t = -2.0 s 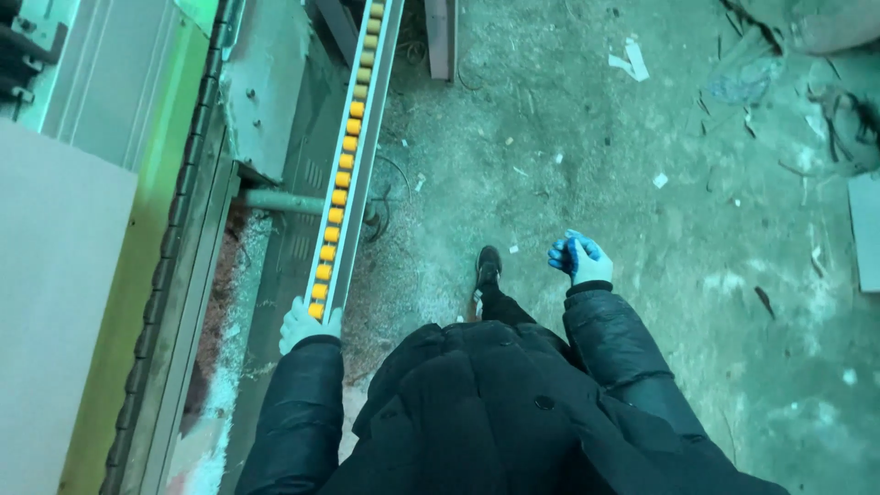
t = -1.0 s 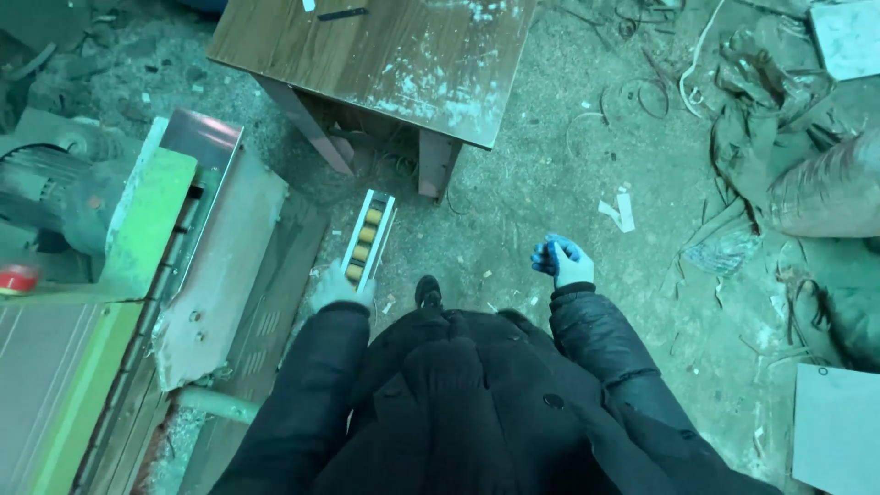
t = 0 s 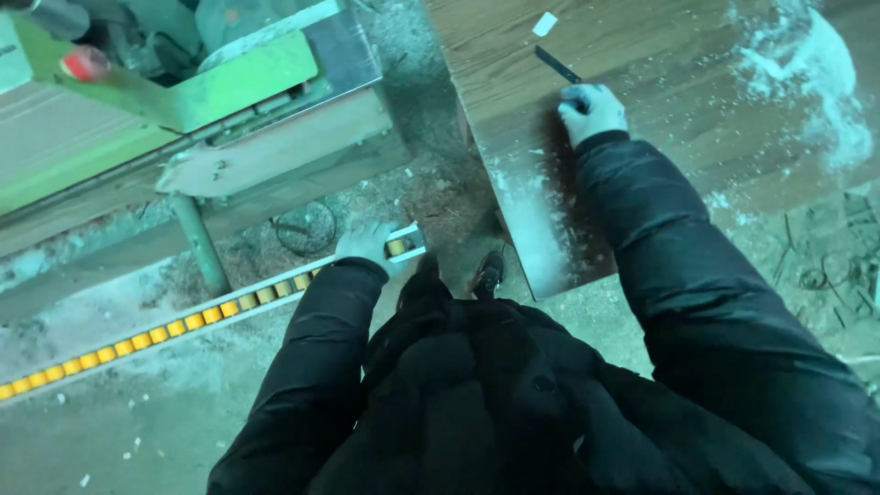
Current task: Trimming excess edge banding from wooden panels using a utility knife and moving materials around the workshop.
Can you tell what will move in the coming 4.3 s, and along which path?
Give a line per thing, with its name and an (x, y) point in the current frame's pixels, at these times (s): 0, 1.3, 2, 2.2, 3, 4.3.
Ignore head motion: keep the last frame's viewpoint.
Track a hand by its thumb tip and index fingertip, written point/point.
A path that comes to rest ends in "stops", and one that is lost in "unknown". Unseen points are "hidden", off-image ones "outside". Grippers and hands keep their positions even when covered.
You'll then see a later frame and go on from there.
dark utility knife: (561, 67) (508, 215) (627, 147) (565, 226) (538, 190) (716, 138)
right hand: (559, 108)/(563, 91) (526, 220)/(530, 214) (642, 162)/(642, 160) (581, 235)/(587, 231) (552, 194)/(556, 189) (728, 159)/(730, 155)

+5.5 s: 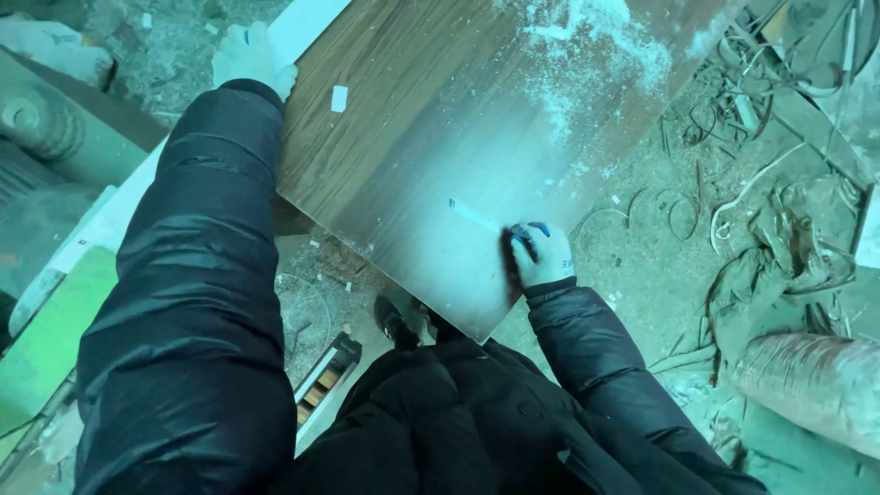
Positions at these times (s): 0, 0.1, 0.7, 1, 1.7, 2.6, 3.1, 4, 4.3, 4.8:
long narrow white panel: (149, 176) (173, 148) (467, 128) (496, 228) (397, 311) (452, 316) (472, 322) (469, 310) (467, 314) (446, 330)
left hand: (295, 66)/(261, 36) (318, 54)/(292, 19) (451, 126)/(490, 93) (472, 230)/(489, 209) (196, 412)/(154, 399) (173, 424)/(125, 406) (193, 423)/(152, 400) (269, 393)/(206, 381) (264, 394)/(212, 380) (263, 396)/(215, 394)
right hand: (513, 236)/(514, 227) (524, 236)/(525, 226) (523, 205)/(539, 172) (538, 175)/(513, 183) (563, 167)/(560, 194) (589, 189)/(568, 164) (603, 206)/(599, 187) (590, 209)/(589, 187) (586, 216)/(582, 194) (576, 235)/(568, 203)

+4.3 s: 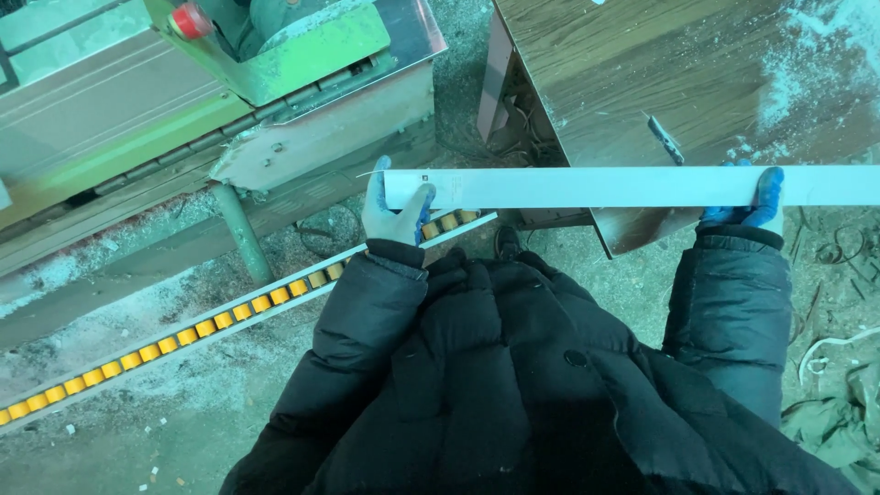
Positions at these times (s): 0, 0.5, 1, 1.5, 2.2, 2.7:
long narrow white panel: (646, 187) (637, 178) (615, 167) (592, 156) (458, 179) (432, 211)
left hand: (424, 187)/(386, 160) (430, 182)/(377, 175) (384, 187)/(366, 182) (342, 201)/(332, 189) (561, 164)/(528, 88) (528, 161)/(526, 109)
right hand: (777, 174)/(768, 169) (784, 162)/(767, 153) (760, 139)/(735, 132) (729, 122)/(704, 117) (551, 145)/(544, 147) (521, 170)/(518, 169)

